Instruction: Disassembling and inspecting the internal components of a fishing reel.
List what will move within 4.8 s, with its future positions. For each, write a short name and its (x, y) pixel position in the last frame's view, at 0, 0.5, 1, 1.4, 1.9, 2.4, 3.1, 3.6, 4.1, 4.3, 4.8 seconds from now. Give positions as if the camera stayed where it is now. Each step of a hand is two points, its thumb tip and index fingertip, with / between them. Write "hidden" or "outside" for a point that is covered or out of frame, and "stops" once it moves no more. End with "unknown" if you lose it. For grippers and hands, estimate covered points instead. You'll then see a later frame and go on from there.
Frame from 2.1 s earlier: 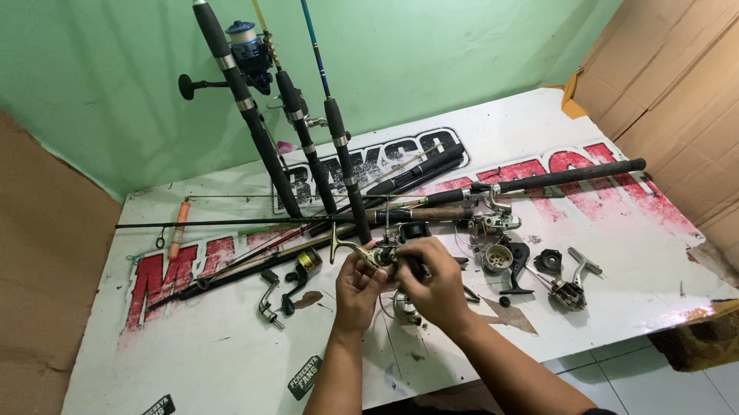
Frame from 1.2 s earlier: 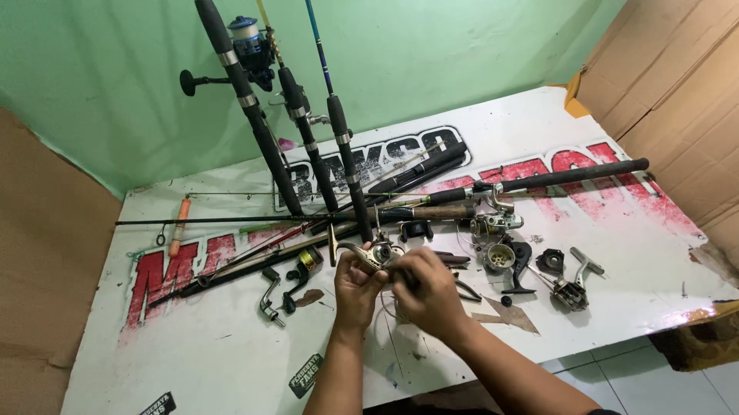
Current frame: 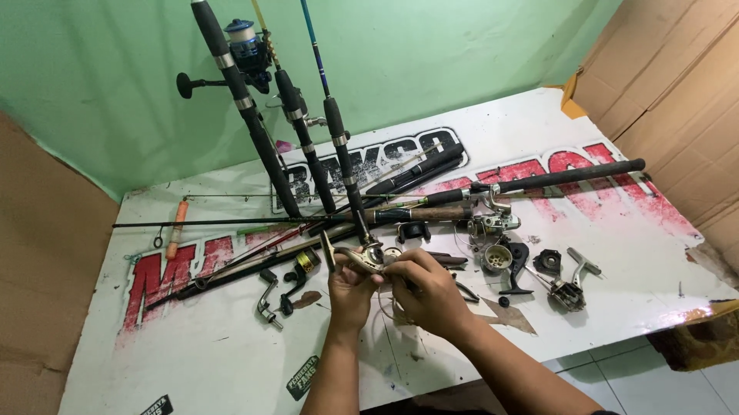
silver spinning reel body: (367, 258) (367, 259) (368, 258) (366, 257) (369, 257) (372, 254) (369, 256) (370, 255) (374, 255) (379, 253) (382, 253)
left hand: (387, 278)/(361, 258) (382, 274)/(359, 264) (378, 280)/(358, 261) (373, 278)/(358, 257) (373, 277)/(361, 250) (372, 272)/(364, 249) (374, 269)/(363, 242) (371, 269)/(364, 242) (371, 271)/(370, 247) (370, 269)/(356, 240) (382, 268)/(375, 243)
right hand: (394, 274)/(386, 272) (389, 275)/(380, 273) (390, 279)/(386, 274) (388, 278)/(384, 270) (388, 281)/(381, 273) (390, 272)/(385, 264) (385, 277)/(380, 270) (384, 278)/(379, 274) (395, 271)/(393, 264) (393, 276)/(394, 264) (397, 266)/(390, 256)

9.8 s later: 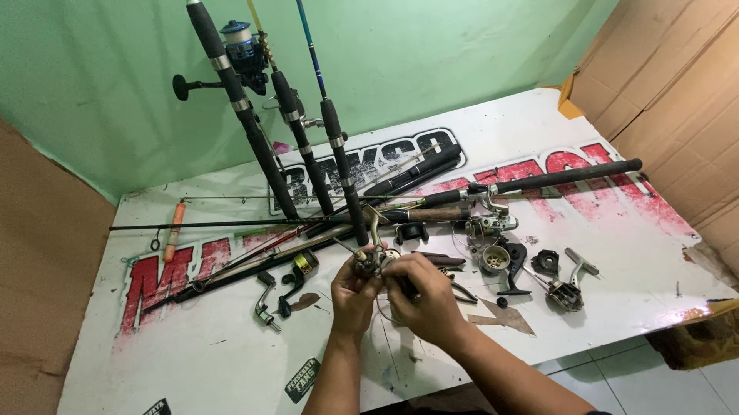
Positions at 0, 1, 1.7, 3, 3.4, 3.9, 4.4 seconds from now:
silver spinning reel body: (371, 261) (376, 272) (381, 273) (378, 270) (374, 273) stops
small black-handled tool: (405, 285) (408, 271) (420, 253) (410, 266) (405, 273) (401, 287) (405, 279)
left hand: (381, 279)/(371, 248) (384, 286)/(378, 259) (391, 292)/(387, 263) (384, 289)/(385, 257) (374, 289)/(376, 256) stops
right hand: (389, 283)/(388, 273) (393, 264)/(388, 254) (406, 247)/(402, 238) (395, 260)/(388, 252) (393, 269)/(386, 258) (387, 288)/(386, 275) (394, 277)/(390, 266)

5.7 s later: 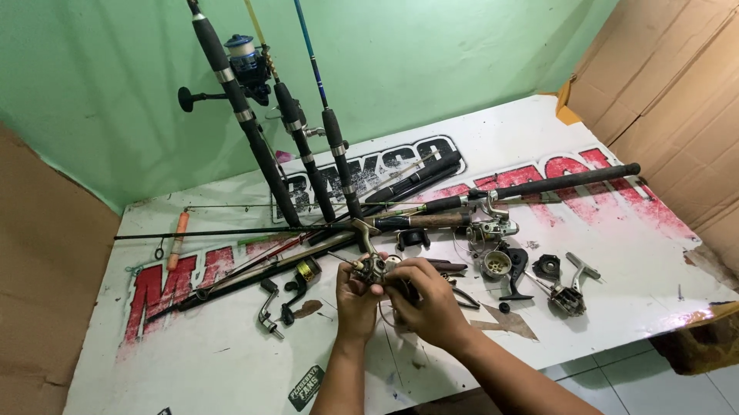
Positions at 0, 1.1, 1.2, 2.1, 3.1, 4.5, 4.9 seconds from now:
silver spinning reel body: (371, 267) (375, 269) (376, 269) (374, 270) (385, 277) stops
small black-handled tool: (408, 289) (412, 289) (408, 294) (406, 297) (412, 271) (409, 274) (415, 274)
left hand: (379, 289)/(365, 265) (385, 289)/(367, 269) (389, 289)/(369, 270) (377, 286)/(374, 256) (397, 298)/(386, 268) (390, 292)/(379, 265) (388, 293)/(381, 266)
right hand: (389, 294)/(390, 276) (399, 290)/(395, 281) (394, 293)/(389, 281) (393, 292)/(385, 286) (402, 260)/(394, 252) (397, 270)/(387, 259) (400, 268)/(393, 257)

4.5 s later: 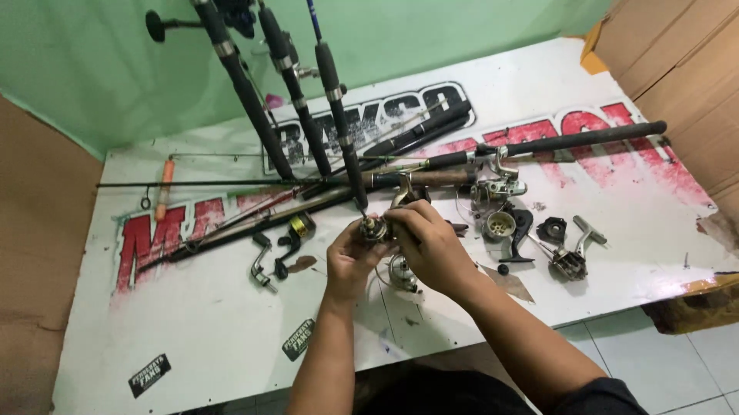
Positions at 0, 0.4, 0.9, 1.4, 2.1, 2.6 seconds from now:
small black-handled tool: (408, 232) (414, 231) (406, 245) (408, 237) (399, 255) (408, 246)
left hand: (387, 249)/(376, 220) (385, 250)/(379, 222) (371, 247)/(366, 218) (371, 252)/(367, 219) (373, 244)/(364, 219) (387, 249)/(371, 225)
right hand: (395, 226)/(385, 215) (399, 224)/(391, 213) (391, 240)/(385, 229) (395, 233)/(389, 221) (385, 250)/(379, 239) (395, 242)/(390, 230)

